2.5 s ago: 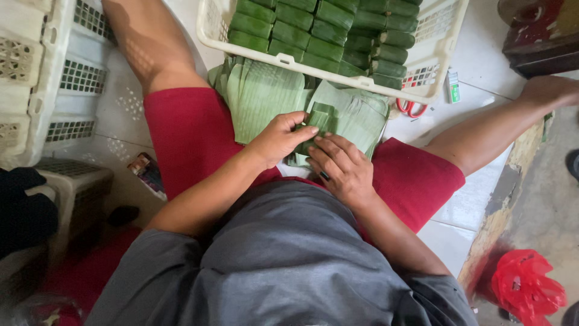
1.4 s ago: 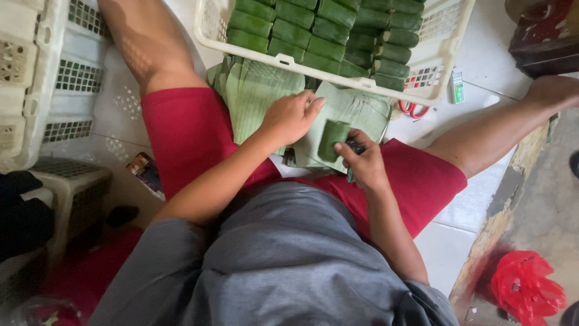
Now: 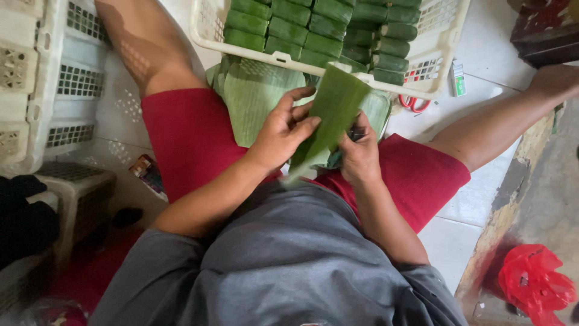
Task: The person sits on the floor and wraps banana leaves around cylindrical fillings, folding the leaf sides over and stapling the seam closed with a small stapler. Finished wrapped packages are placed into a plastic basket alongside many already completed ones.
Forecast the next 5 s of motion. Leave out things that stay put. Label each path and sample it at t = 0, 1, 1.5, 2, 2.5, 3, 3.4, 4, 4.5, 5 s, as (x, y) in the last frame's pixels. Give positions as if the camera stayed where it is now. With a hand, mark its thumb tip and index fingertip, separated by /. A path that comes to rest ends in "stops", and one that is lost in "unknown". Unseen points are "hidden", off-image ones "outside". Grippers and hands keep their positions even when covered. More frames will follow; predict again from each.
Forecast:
small teal stapler: (356, 134) (328, 137) (341, 151) (340, 157) (341, 151) (336, 161) (330, 156) (323, 164) (318, 164) (318, 158)
wide banana leaf wrapper: (327, 122) (314, 119) (308, 142) (312, 157) (309, 169) (302, 172) (303, 157) (297, 166) (297, 163) (298, 171)
left hand: (313, 122)/(313, 93) (318, 132)/(307, 96) (315, 143)/(311, 115) (317, 125)/(317, 117) (311, 134)/(315, 128) (309, 138)/(313, 133) (307, 117)/(311, 115) (301, 129)/(308, 125) (291, 128)/(300, 121) (299, 137)/(301, 131)
right hand: (335, 126)/(339, 114) (306, 143)/(322, 120) (327, 147)/(329, 129) (325, 133)/(321, 129) (325, 133)/(330, 128) (320, 153)/(328, 130) (312, 128)/(312, 127) (309, 134)/(306, 136) (297, 152)/(304, 137) (300, 153)/(314, 132)

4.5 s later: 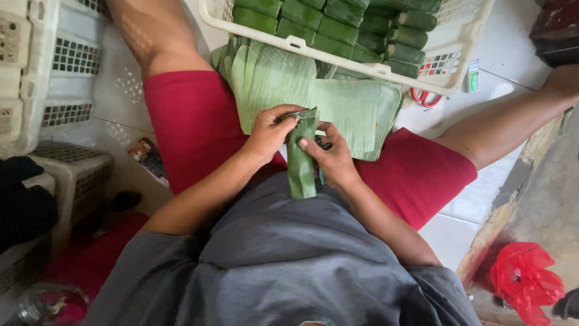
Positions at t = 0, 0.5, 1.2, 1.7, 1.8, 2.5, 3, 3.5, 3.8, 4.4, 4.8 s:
small teal stapler: (323, 156) (324, 150) (339, 141) (336, 142) (338, 141) (339, 133) (347, 124) (348, 135) (352, 132) (332, 155) (335, 154)
wide banana leaf wrapper: (302, 154) (303, 162) (307, 157) (306, 162) (307, 161) (306, 162) (297, 146) (292, 158) (294, 155) (291, 158) (288, 167)
left hand: (298, 117)/(308, 110) (306, 127)/(308, 121) (302, 117)/(309, 118) (311, 127)/(314, 129) (307, 122)/(312, 119) (312, 126)/(310, 126) (304, 102)/(318, 116) (315, 118)/(316, 133) (306, 117)/(315, 130) (306, 123)/(315, 131) (314, 135)/(316, 138)
right hand: (302, 142)/(310, 127) (306, 143)/(321, 122) (324, 132)/(325, 129) (320, 132)/(322, 131) (322, 131)/(325, 130) (319, 128)/(321, 123) (327, 115)/(327, 116) (327, 142)/(323, 115) (330, 124)/(333, 122) (317, 166)/(334, 129) (317, 168)/(329, 132)

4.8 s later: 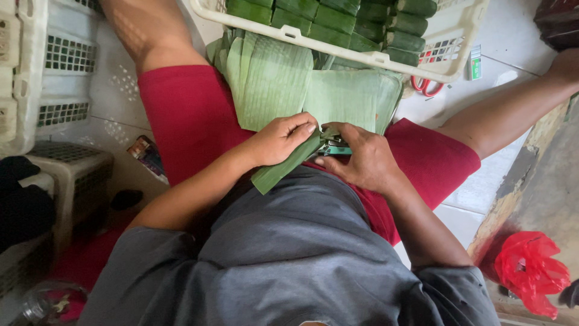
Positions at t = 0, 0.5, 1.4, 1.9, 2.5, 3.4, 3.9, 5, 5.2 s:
small teal stapler: (335, 147) (327, 149) (372, 111) (357, 151) (348, 140) (330, 150) (338, 153) (319, 161) (328, 150)
wide banana leaf wrapper: (288, 161) (287, 167) (307, 108) (317, 135) (311, 150) (302, 162) (306, 163) (298, 152) (295, 155)
left hand: (313, 128)/(315, 130) (314, 135)/(314, 135) (257, 68)/(307, 83) (319, 141)/(315, 106) (314, 121)/(316, 124) (306, 136)/(306, 128) (311, 138)/(314, 136) (304, 122)/(309, 127) (304, 125)/(308, 129)
right hand: (317, 161)/(328, 124) (313, 158)/(325, 138) (351, 114)/(365, 82) (340, 142)/(340, 140) (330, 128)/(335, 121) (312, 144)/(316, 137) (320, 148)/(320, 144) (321, 146)/(314, 128) (315, 157)/(326, 122)

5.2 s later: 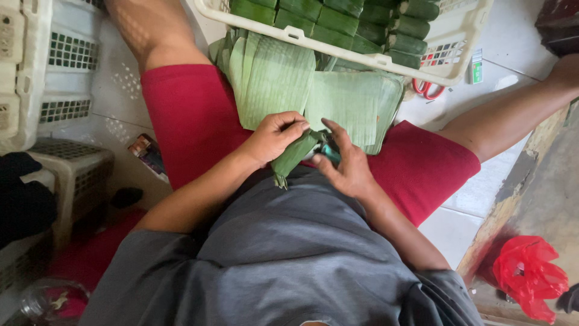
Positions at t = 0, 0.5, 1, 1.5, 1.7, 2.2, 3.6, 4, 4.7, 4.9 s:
small teal stapler: (328, 151) (322, 148) (326, 143) (342, 140) (339, 142) (321, 117) (330, 116) (336, 114) (352, 111) (356, 110)
wide banana leaf wrapper: (296, 156) (295, 160) (295, 155) (316, 119) (294, 104) hidden hidden hidden hidden hidden
narrow banana leaf strip: hidden hidden hidden hidden hidden (292, 92) (303, 111) (301, 110) (302, 111) (309, 115)
left hand: (306, 126)/(310, 130) (310, 133)/(308, 131) (309, 125)/(311, 127) (308, 90)/(322, 86) (272, 65)/(295, 66) unknown
right hand: (316, 158)/(327, 123) (308, 159)/(318, 130) (317, 151)/(322, 126) (321, 140)/(335, 123) (328, 135)/(332, 119) (305, 107)/(312, 101) (312, 107)/(312, 88) outside (375, 23)/outside (347, 92)/(347, 73)

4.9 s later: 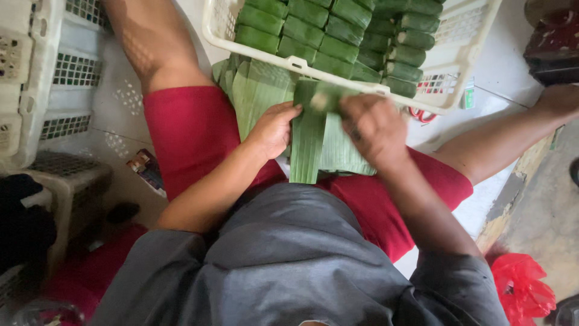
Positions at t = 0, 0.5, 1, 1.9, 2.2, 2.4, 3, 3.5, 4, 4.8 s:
small teal stapler: (355, 134) (353, 147) (352, 158) (333, 170) (332, 162) (351, 149) (349, 144) (342, 156) (343, 156) (334, 154)
narrow banana leaf strip: (308, 133) (314, 144) (324, 134) (308, 155) (311, 161) (327, 139) (333, 127) hidden hidden hidden
short leaf-wrapped roll: (332, 100) (319, 133) (325, 141) (309, 155) (311, 162) (328, 140) (333, 127) hidden hidden hidden
wide banana leaf wrapper: (342, 145) (342, 145) (342, 145) (342, 145) (342, 145) (342, 145) (334, 137) (326, 158) (321, 157) (320, 158)
left hand: (301, 105)/(309, 106) (314, 123)/(320, 119) (316, 131)/(322, 134) (309, 152)/(315, 152) (316, 158)/(311, 149) (316, 134)/(302, 133) (310, 122)/(302, 126) (312, 128)/(313, 116) (322, 149)/(324, 135) (317, 148)/(320, 118)
right hand: (346, 116)/(346, 99) (330, 145)/(334, 126) (334, 148)/(347, 147) (319, 164)/(323, 150) (318, 170)/(320, 149) (330, 148)/(334, 130) (332, 123)/(337, 112) (332, 140)/(340, 127) (329, 145)/(327, 139) (313, 153)/(329, 125)

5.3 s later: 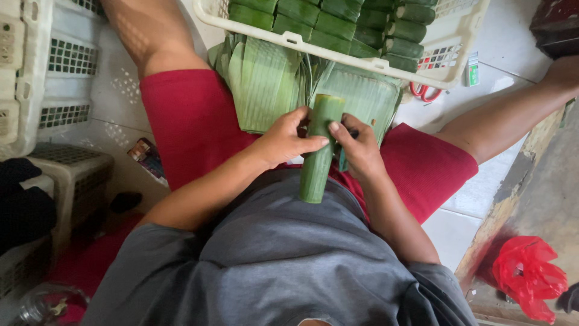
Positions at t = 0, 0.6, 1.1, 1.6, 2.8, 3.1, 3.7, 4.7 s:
small teal stapler: (346, 145) (338, 145) (348, 152) (354, 145) (326, 162) (331, 156) (313, 160) (346, 161)
wide banana leaf wrapper: (320, 148) (316, 150) (316, 161) (319, 161) (297, 159) (289, 168) (276, 177) (323, 129)
left hand: (324, 140)/(322, 120) (317, 115)/(321, 116) (319, 126)/(323, 120) (318, 122)/(324, 125) (311, 122)/(313, 132) (317, 139)/(312, 139) (313, 147)/(305, 148) (327, 142)/(317, 103)
right hand: (331, 124)/(327, 123) (328, 117)/(330, 116) (334, 133)/(333, 124) (337, 136)/(335, 132) (326, 148)/(322, 132) (317, 168)/(325, 133) (306, 166)/(316, 149) (332, 157)/(336, 144)

